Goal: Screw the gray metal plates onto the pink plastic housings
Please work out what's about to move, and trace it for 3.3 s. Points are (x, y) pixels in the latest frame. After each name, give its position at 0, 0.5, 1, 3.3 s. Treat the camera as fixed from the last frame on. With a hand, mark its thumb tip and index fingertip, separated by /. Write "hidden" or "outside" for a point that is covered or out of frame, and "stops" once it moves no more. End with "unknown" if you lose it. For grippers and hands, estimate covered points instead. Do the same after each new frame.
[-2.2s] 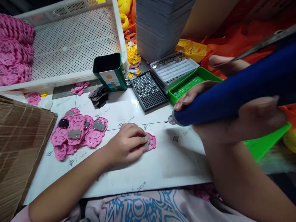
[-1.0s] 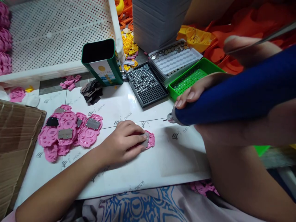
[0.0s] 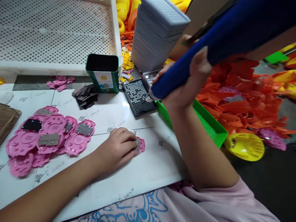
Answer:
blue electric screwdriver: (215, 46) (196, 36) (206, 39) hidden
left hand: (137, 149)/(139, 147) (136, 148)/(138, 147) (137, 148)/(138, 149) (138, 148)/(133, 153)
right hand: (202, 45)/(186, 52) (173, 44)/(166, 58) (196, 43)/(176, 54) unknown

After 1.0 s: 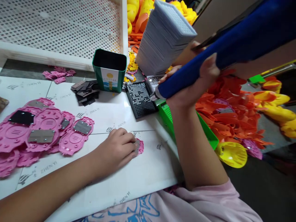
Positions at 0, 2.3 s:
left hand: (137, 150)/(137, 152) (138, 150)/(132, 155)

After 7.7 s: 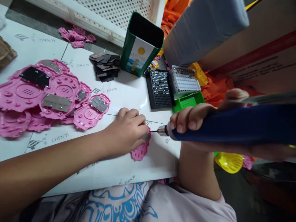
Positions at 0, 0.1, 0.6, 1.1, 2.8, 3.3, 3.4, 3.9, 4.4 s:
blue electric screwdriver: hidden (250, 113) (285, 42) (276, 41) (226, 131) (254, 91) (258, 75) (277, 45) (270, 42)
pink housing with gray plate: (141, 146) (140, 144) (143, 140) (146, 137) stops
left hand: (144, 138)/(143, 134) (143, 138)/(145, 133) (146, 160)/(147, 129) (139, 144)/(148, 130) (142, 142)/(141, 132) (142, 147)/(141, 129) stops

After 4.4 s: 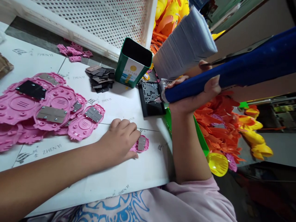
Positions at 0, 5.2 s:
pink housing with gray plate: (139, 145) (97, 116)
left hand: (136, 154)/(134, 138) outside

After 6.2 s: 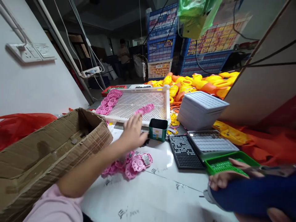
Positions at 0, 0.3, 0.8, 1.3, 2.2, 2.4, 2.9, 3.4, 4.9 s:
blue electric screwdriver: hidden (280, 196) outside outside outside outside outside outside (243, 121)
pink plastic housing: (144, 110) (172, 180) (176, 196) (182, 194) (182, 194) (182, 194) (187, 195) (188, 195) (178, 188)
gray metal plate: hidden hidden hidden hidden (146, 136) (155, 148) (178, 188) (182, 192) (180, 192)
left hand: (146, 131)/(141, 117) (167, 217)/(164, 184) (156, 189)/(158, 188) (141, 137)/(139, 133) (145, 137)/(144, 132) (155, 151)/(156, 143) (176, 191)/(186, 192) (178, 195)/(184, 194) (177, 193)/(182, 199)

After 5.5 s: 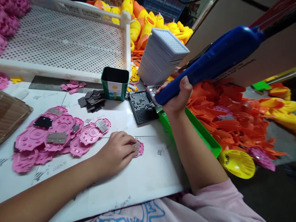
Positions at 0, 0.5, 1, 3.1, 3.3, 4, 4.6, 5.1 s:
blue electric screwdriver: (208, 64) (228, 63) (197, 131) (201, 66) (205, 68) (178, 138) (159, 147) (183, 130)
pink plastic housing: (136, 149) (136, 150) (135, 149) (128, 165) (128, 166) (128, 163) (129, 162) (129, 165)
left hand: (134, 150)/(138, 152) (135, 150)/(138, 152) (137, 152)/(137, 154) (133, 158)/(135, 151) (132, 158)/(135, 151) (133, 156)/(133, 150) (135, 158)/(133, 151) (135, 155)/(132, 151)
right hand: (182, 76)/(173, 73) (200, 74)/(184, 76) (211, 143)/(184, 110) (186, 75)/(175, 76) (188, 73)/(177, 77) (203, 152)/(170, 116) (186, 161)/(152, 138) (205, 135)/(170, 109)

